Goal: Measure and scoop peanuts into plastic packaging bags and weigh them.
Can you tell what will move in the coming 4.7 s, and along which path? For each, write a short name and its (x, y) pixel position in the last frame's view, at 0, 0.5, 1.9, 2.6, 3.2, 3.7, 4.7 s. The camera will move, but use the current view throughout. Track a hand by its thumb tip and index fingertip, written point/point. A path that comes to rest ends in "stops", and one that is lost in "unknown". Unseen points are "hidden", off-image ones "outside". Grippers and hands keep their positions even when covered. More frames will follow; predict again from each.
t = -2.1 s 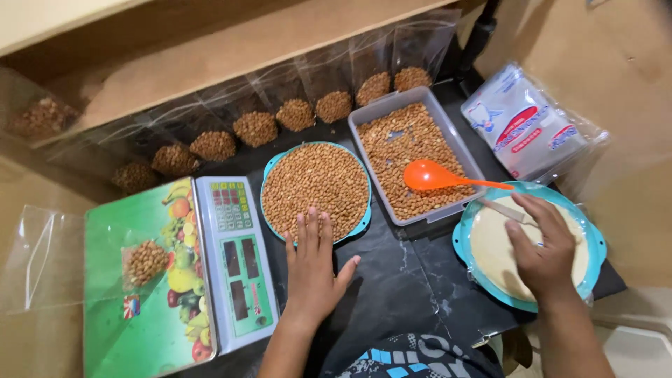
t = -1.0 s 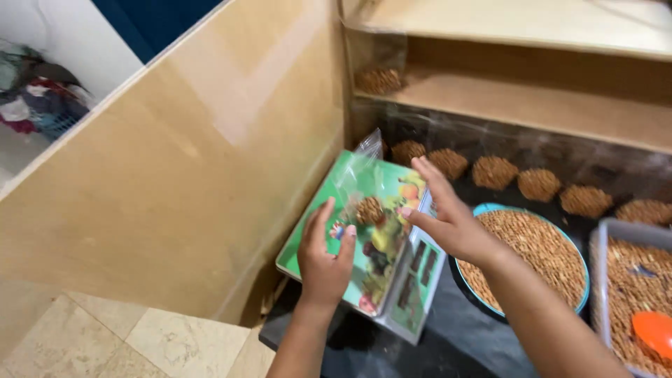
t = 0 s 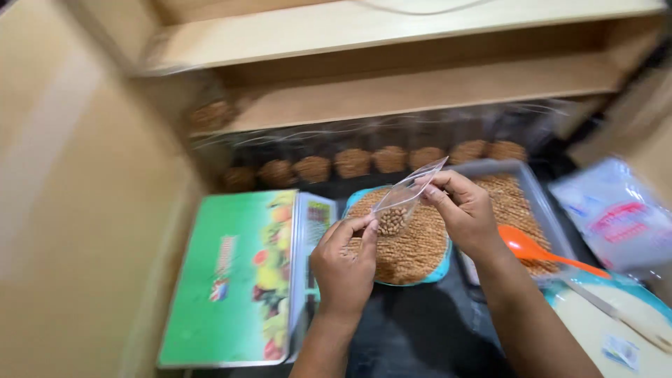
clear zip bag with peanuts: (397, 208) (555, 237) (502, 216) (500, 216) (497, 215) (499, 211) (484, 204)
left hand: (373, 224)/(368, 219) (530, 228)/(529, 220) (475, 198)/(472, 193) (476, 195)/(476, 192) (475, 195)/(475, 191) (483, 196)/(480, 175) (527, 233)/(471, 152)
right hand: (429, 190)/(420, 183) (615, 238)/(607, 230) (548, 216)/(547, 203) (551, 216)/(550, 205) (546, 221)/(546, 208) (546, 222)/(549, 206) (513, 235)/(515, 207)

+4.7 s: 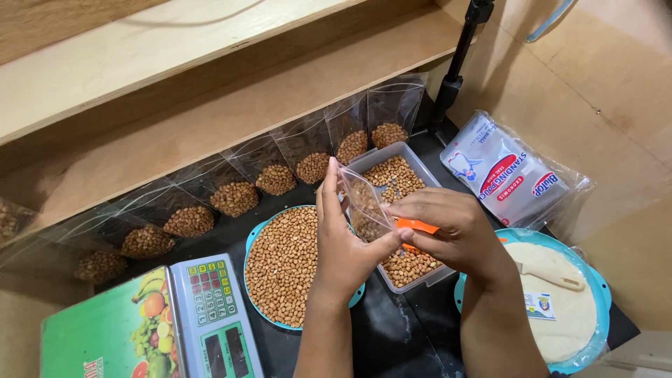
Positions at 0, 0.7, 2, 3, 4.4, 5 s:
clear zip bag with peanuts: (365, 208) (378, 223) (384, 230) (336, 203) stops
orange plastic spoon: (418, 229) (418, 229) (418, 229) (427, 228) (417, 208) (397, 232)
left hand: (409, 231)/(330, 159) (411, 275)/(362, 176) (420, 274)/(373, 191) (368, 220)/(323, 168) (375, 231)/(324, 166) (375, 232)/(324, 166)
right hand: (398, 236)/(390, 207) (391, 270)/(373, 181) (393, 256)/(382, 189) (447, 239)/(436, 219) (442, 220)/(430, 206) (423, 241)/(414, 229)

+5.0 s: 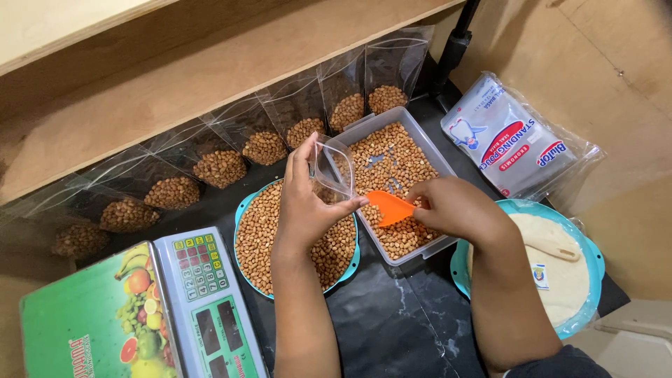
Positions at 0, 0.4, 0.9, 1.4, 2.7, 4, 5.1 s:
clear zip bag with peanuts: (332, 172) (333, 172) (336, 172) (341, 173) (364, 178) (361, 177) (345, 175)
orange plastic spoon: (397, 209) (405, 205) (415, 199) (419, 177) (419, 142) (405, 146) (412, 181)
left hand: (371, 206)/(314, 133) (371, 206)/(316, 132) (373, 211)/(318, 130) (376, 210)/(323, 132) (392, 212)/(351, 142) (392, 209)/(349, 143) (376, 205)/(334, 139)
right hand: (420, 214)/(411, 201) (429, 208)/(424, 197) (438, 206)/(440, 195) (443, 188)/(443, 179) (450, 161)/(456, 147) (439, 168)/(446, 156) (443, 182)/(441, 176)

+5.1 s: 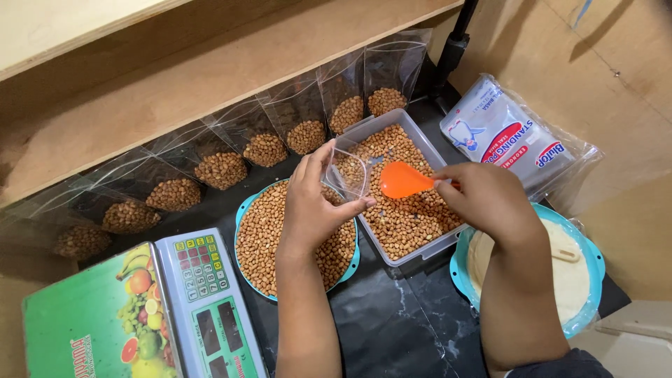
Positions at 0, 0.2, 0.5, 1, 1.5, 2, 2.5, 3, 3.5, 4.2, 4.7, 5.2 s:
orange plastic spoon: (412, 182) (410, 186) (407, 187) (391, 190) (389, 189) (399, 176) (431, 127) (428, 135) (429, 138) (414, 137) (407, 138) (404, 138)
right hand: (442, 183)/(440, 177) (440, 190)/(436, 183) (442, 190)/(433, 182) (419, 194)/(411, 186) (419, 196)/(407, 183) (436, 183)/(424, 171) (473, 147)/(465, 135) (473, 151)/(466, 141) (475, 149)/(476, 143) (462, 152)/(462, 146) (453, 155)/(455, 148) (447, 158)/(452, 150)

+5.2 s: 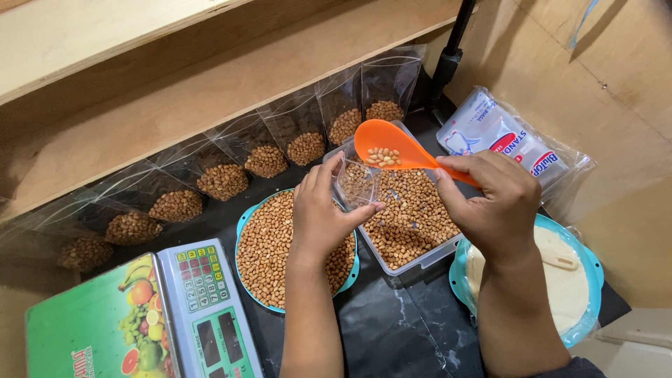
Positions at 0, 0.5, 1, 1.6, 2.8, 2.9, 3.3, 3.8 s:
orange plastic spoon: (400, 150) (399, 154) (400, 154) (416, 152) (393, 208) (392, 208) (397, 191) (382, 206)
right hand: (442, 169)/(446, 162) (437, 173)/(443, 164) (438, 177)/(444, 167) (451, 168)/(453, 155) (417, 208)/(416, 202) (414, 208)/(412, 204) (420, 195)/(423, 191) (404, 209)/(404, 205)

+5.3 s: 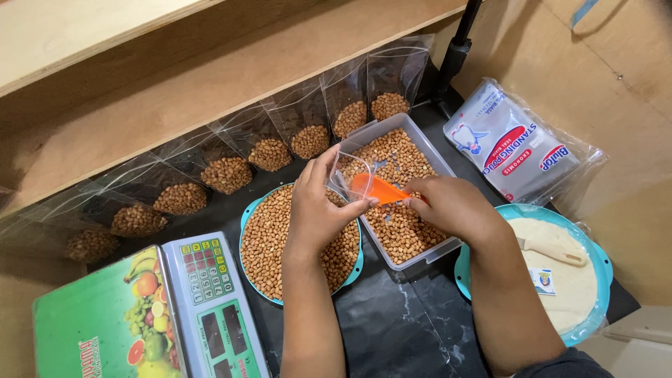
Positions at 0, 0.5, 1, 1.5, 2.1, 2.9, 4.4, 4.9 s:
orange plastic spoon: (383, 191) (387, 193) (392, 176) (388, 189) (386, 178) (429, 132) (405, 138) (402, 139)
right hand: (411, 203)/(406, 194) (412, 193)/(411, 194) (420, 183)/(416, 177) (419, 192)/(406, 183) (422, 184)/(410, 172) (475, 148)/(475, 135) (449, 155)/(451, 143) (446, 156)/(449, 143)

